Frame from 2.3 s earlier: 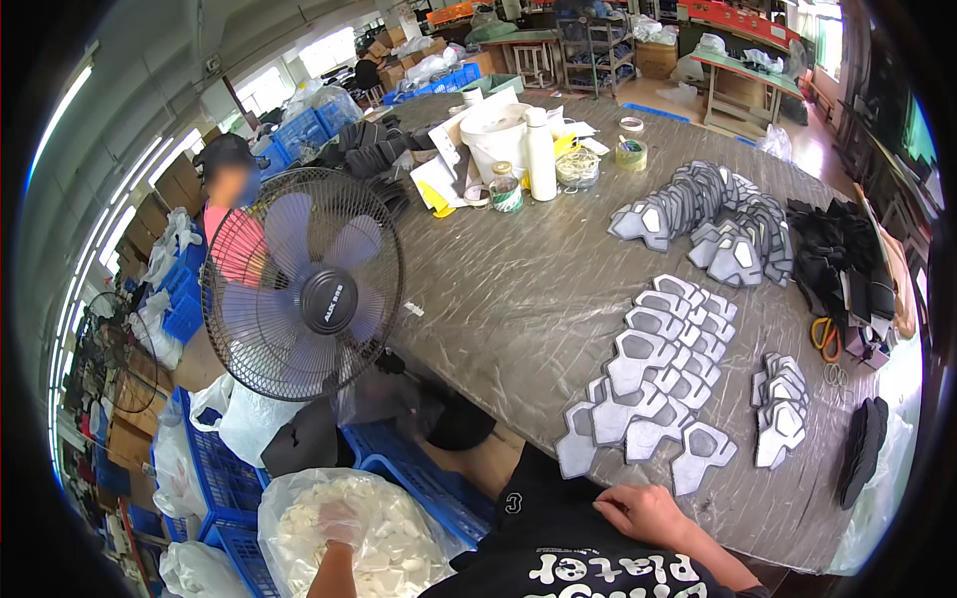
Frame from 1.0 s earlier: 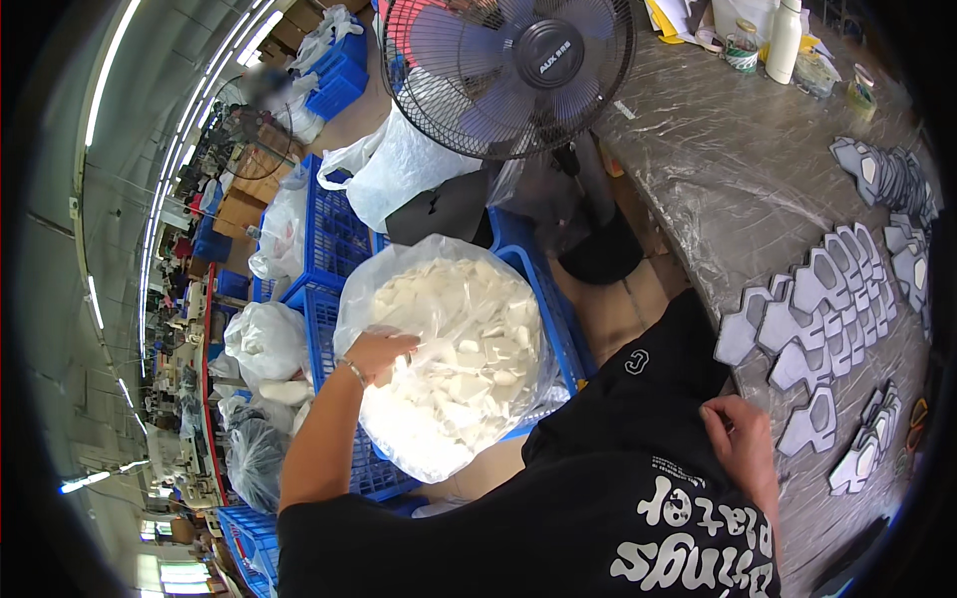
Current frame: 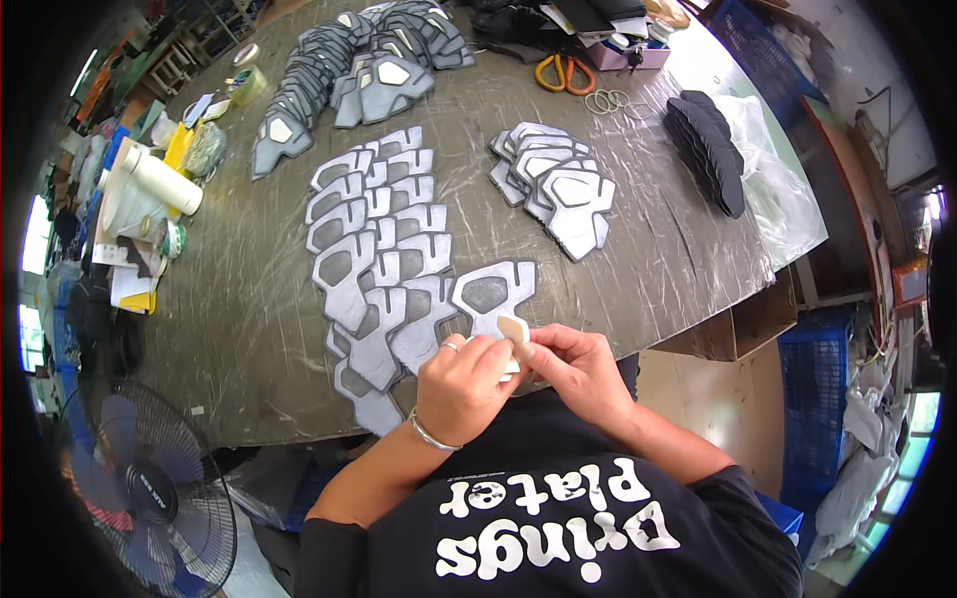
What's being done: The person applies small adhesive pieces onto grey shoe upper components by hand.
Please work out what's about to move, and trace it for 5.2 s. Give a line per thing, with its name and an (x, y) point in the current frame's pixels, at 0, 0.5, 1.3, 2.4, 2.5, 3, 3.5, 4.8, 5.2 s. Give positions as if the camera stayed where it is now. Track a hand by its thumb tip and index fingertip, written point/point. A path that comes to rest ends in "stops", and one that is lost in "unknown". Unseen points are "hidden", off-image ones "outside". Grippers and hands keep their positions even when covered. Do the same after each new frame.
bunch of white adhesive pads: (507, 363) (466, 385) (472, 379) (472, 375) (471, 375) (470, 374) (481, 359) (365, 430) (349, 440)
grey shoe upper piece: (493, 298) (493, 298) (493, 298) (493, 298) (493, 298) (487, 308) (501, 323) (595, 216) (595, 216)
white pentagonal adhesive pad: (513, 330) (507, 339) (498, 311) (496, 313) (496, 314) (488, 308) (499, 320) (602, 200) (602, 200)
left hand: (511, 358)/(506, 347) (494, 346)/(499, 345) (501, 373)/(485, 339) (500, 374)/(476, 313) (499, 374)/(475, 316) (501, 373)/(473, 319) (506, 350)/(482, 311) (389, 422)/(333, 389) (368, 424)/(324, 401)
right hand: (523, 349)/(518, 344) (528, 336)/(523, 318) (511, 299)/(519, 312) (510, 305)/(525, 315) (509, 306)/(525, 316) (506, 295)/(520, 251) (516, 330)/(522, 285) (383, 306)/(383, 214) (404, 322)/(401, 293)

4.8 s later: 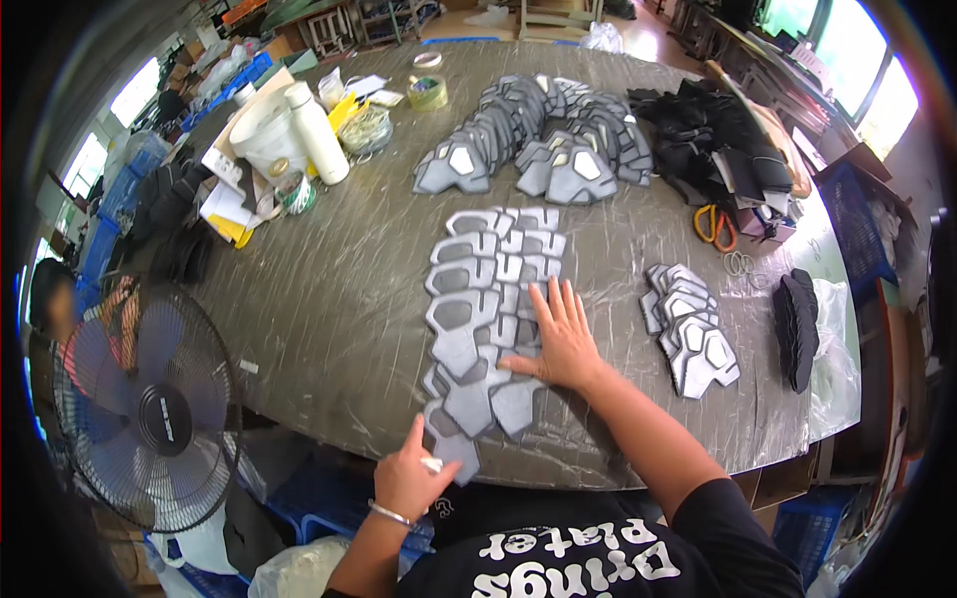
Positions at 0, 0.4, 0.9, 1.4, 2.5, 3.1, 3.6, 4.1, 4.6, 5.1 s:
bunch of white adhesive pads: (432, 465) (414, 468) (402, 414) (417, 396) (470, 424) (558, 450) (550, 438) (560, 439) stops
grey shoe upper piece: (470, 393) (470, 393) (470, 393) (533, 403) (595, 387) stops
white pentagonal adhesive pad: hidden hidden hidden hidden hidden (590, 422) (600, 414) (591, 381) stops
left hand: (460, 467)/(417, 416) (442, 462)/(404, 423) (424, 411)/(420, 381) (425, 394)/(431, 375) (467, 375)/(481, 392) (569, 392)/(587, 413) (583, 419)/(580, 410) (584, 442)/(570, 395) (590, 442)/(578, 386) (586, 442)/(573, 385)
right hand: (503, 366)/(538, 285) (528, 391)/(533, 364) (477, 471)/(469, 445) (569, 420)/(566, 417) (607, 455)/(611, 432) (596, 422)/(595, 408) (615, 417)/(611, 418) (609, 380)/(609, 392) (610, 383)/(611, 395) (602, 386)/(610, 400)

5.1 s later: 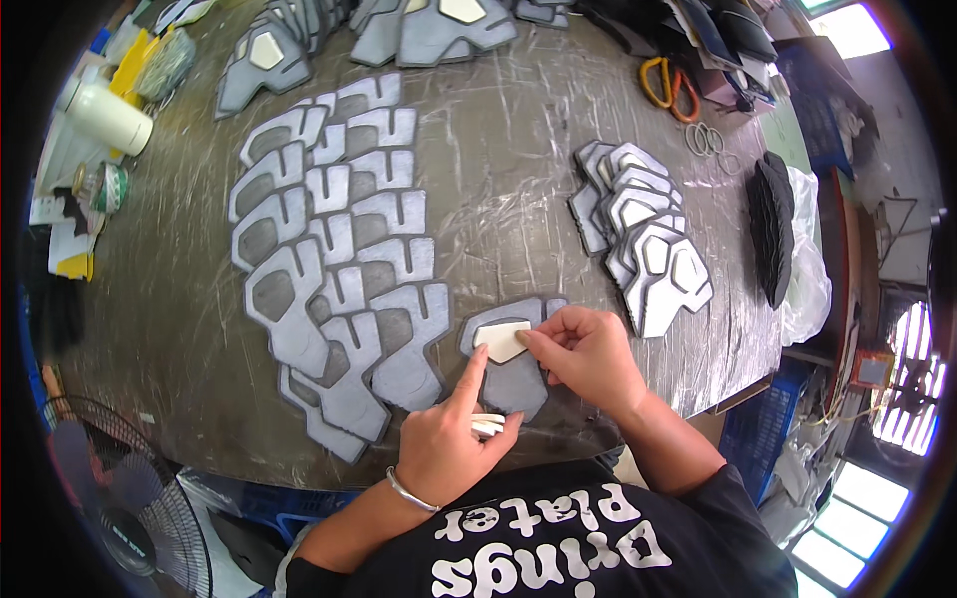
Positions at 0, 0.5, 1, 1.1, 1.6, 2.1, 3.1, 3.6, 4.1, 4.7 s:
bunch of white adhesive pads: (486, 425) (484, 421) (478, 456) (430, 454) (400, 392) (416, 386) (415, 370) (360, 438) (446, 410) (476, 440)
grey shoe upper piece: (511, 357) (510, 357) (679, 326) stops
white pentagonal adhesive pad: (502, 341) (499, 337) (686, 303) stops
grey shoe upper piece: (287, 303) (287, 303) (287, 303) (287, 303) (287, 303) (287, 303) (187, 355) (534, 384) (529, 412) (529, 412)
grey shoe upper piece: (269, 232) (269, 232) (269, 232) (269, 232) (269, 232) (269, 232) (139, 268) (508, 311) (507, 343) (507, 343)
grey shoe upper piece: (265, 182) (265, 182) (265, 182) (265, 182) (265, 182) (270, 175) (107, 229) (494, 281) (495, 297) (495, 297)
white pentagonal adhesive pad: hidden hidden hidden hidden hidden hidden hidden hidden (480, 450) (531, 429)
left hand: (517, 421)/(483, 346) (511, 414)/(475, 343) (509, 438)/(495, 408) (469, 438)/(437, 404) (417, 386)/(379, 347) (429, 377)/(395, 340) (426, 367)/(386, 320) (392, 417)/(367, 411) (414, 380)/(441, 375) (522, 431)/(513, 403)
right hand: (525, 336)/(538, 347) (527, 324)/(554, 287) (706, 300)/(714, 269) (655, 296)/(669, 254) (305, 232)/(342, 175) (285, 159)/(329, 109) (173, 265)/(152, 184) (561, 333)/(544, 277) (489, 442)/(481, 418) (551, 417)/(534, 410)

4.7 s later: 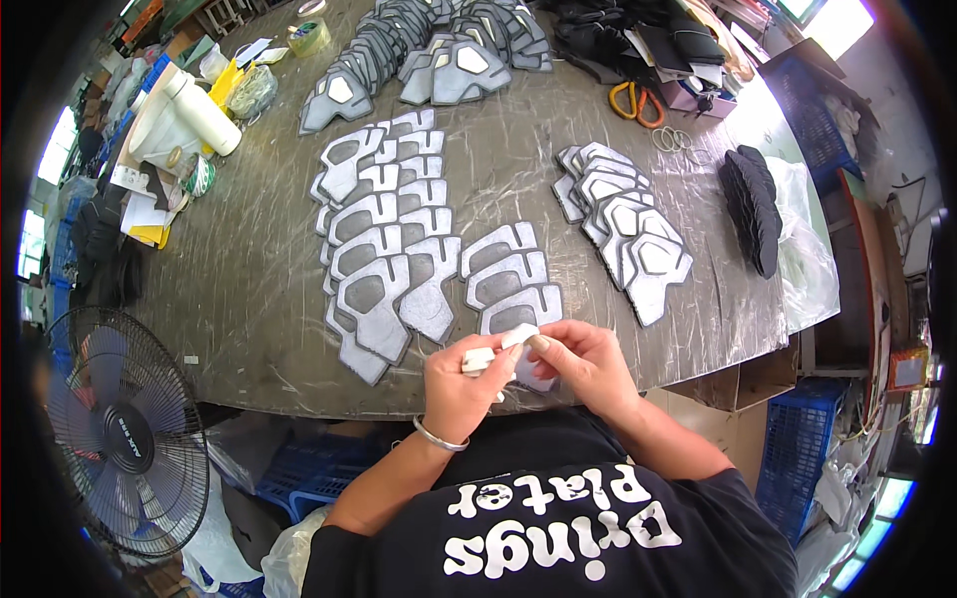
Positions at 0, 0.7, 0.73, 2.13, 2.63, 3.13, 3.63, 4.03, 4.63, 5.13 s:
bunch of white adhesive pads: (478, 362) (499, 394) (499, 397) (500, 401) (493, 390) (466, 352) (463, 351) (477, 385) (473, 365) (495, 378)
grey shoe upper piece: (522, 318) (522, 318) (522, 318) (522, 318) (520, 332) (644, 305) (646, 292) stops
white pentagonal adhesive pad: (519, 336) (533, 338) (529, 339) (519, 340) (516, 331) (641, 292) (646, 277) stops
left hand: (516, 353)/(511, 333) (507, 385)/(501, 357) (507, 387)/(502, 358) (499, 390)/(498, 365) (503, 381)/(497, 357) (482, 345)/(478, 315) (463, 314)/(494, 291) (502, 369)/(526, 314) (495, 340)/(503, 337) (503, 353)/(510, 333)
right hand: (541, 341)/(530, 345) (558, 327)/(560, 335) (553, 329)/(557, 336) (539, 330)/(550, 339) (532, 331)/(548, 283) (661, 295)/(664, 272) (496, 353)/(480, 327) (510, 387)/(485, 352) (533, 314)/(527, 317) (546, 322)/(545, 336)

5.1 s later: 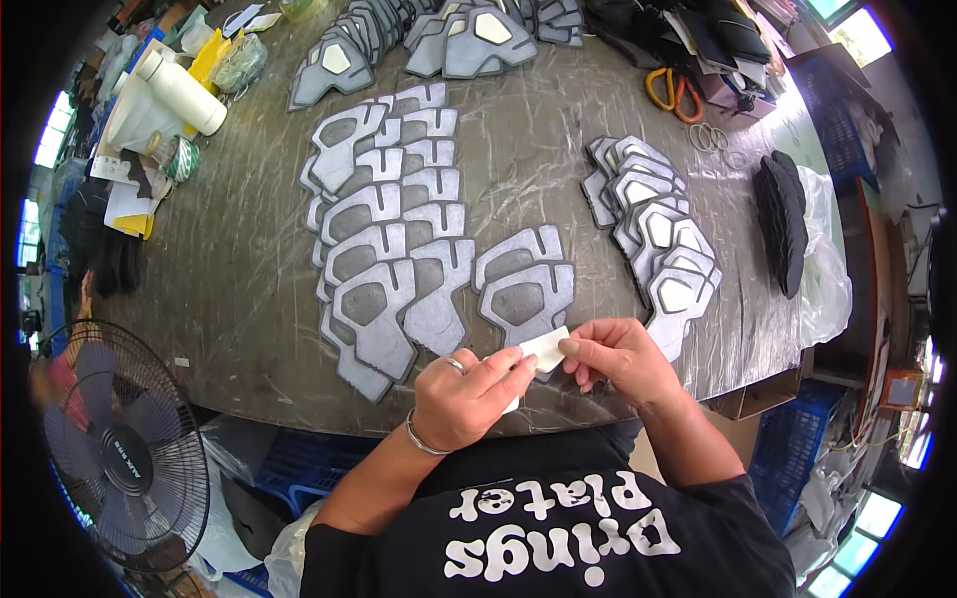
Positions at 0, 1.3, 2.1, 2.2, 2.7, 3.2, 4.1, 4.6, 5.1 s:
bunch of white adhesive pads: (508, 402) (508, 386) (505, 381) (505, 380) (463, 343) (494, 370) (482, 371) (493, 358) (501, 399)
grey shoe upper piece: (526, 306) (526, 306) (526, 316) (527, 319) (645, 331) (677, 311) stops
grey shoe upper piece: (517, 257) (517, 257) (517, 257) (517, 257) (517, 257) (517, 257) (517, 257) (525, 302) (533, 338)
white pentagonal adhesive pad: (544, 350) (523, 311) (520, 305) (520, 307) (641, 314) (677, 299) stops
white pentagonal adhesive pad: hidden hidden hidden hidden hidden (514, 372) (531, 338) (530, 247) (542, 329)
left hand: (517, 372)/(527, 356) (504, 373)/(510, 330) (502, 369)/(507, 323) (502, 368)/(506, 324) (482, 323)/(486, 299) (511, 333)/(522, 304) (512, 345)/(522, 325) (514, 354)/(508, 324) (504, 391)/(504, 350)
right hand: (566, 341)/(563, 353) (543, 310)/(553, 319) (544, 297)/(565, 259) (543, 293)/(563, 258) (657, 326)/(664, 294) (529, 353)/(518, 339) (551, 335)/(552, 320) (550, 236)/(548, 244) (568, 322)/(564, 330)

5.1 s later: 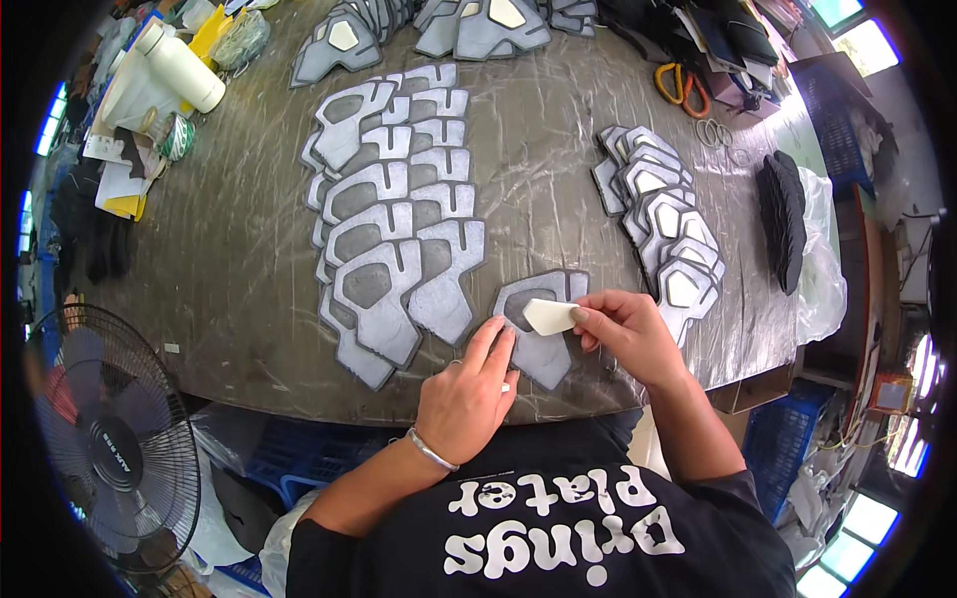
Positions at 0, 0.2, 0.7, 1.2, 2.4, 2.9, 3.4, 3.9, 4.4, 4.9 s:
bunch of white adhesive pads: (505, 387) (504, 389) (507, 390) hidden (473, 389) (467, 389) (414, 385) (366, 379) (259, 254) hidden
grey shoe upper piece: (540, 324) (538, 327) (538, 327) (538, 327) (649, 313) (685, 300) stops
white pentagonal adhesive pad: (549, 315) (535, 317) (539, 318) (535, 318) (649, 296) (694, 283) stops
white pentagonal adhesive pad: hidden hidden hidden hidden hidden (478, 358) (509, 329) (397, 371) (396, 362) (608, 347)
grey shoe upper piece: (377, 299) (377, 299) (377, 299) (377, 299) (377, 299) (377, 299) (377, 299) (378, 284) (284, 177) (543, 339)
left hand: (509, 379)/(509, 336) (510, 378)/(508, 336) (515, 376)/(512, 335) (511, 377)/(518, 335) (494, 366)/(494, 349) (425, 323)/(491, 319) (423, 351)/(373, 318) (360, 319)/(360, 317) (234, 177)/(238, 174) (540, 410)/(548, 391)
right hand: (576, 309)/(570, 317) (559, 307)/(560, 318) (558, 305)/(567, 319) (554, 306)/(565, 318) (676, 300)/(680, 275) (503, 369)/(505, 348) (530, 340)/(530, 339) (421, 365)/(422, 344) (419, 356)/(415, 332) (632, 348)/(624, 352)

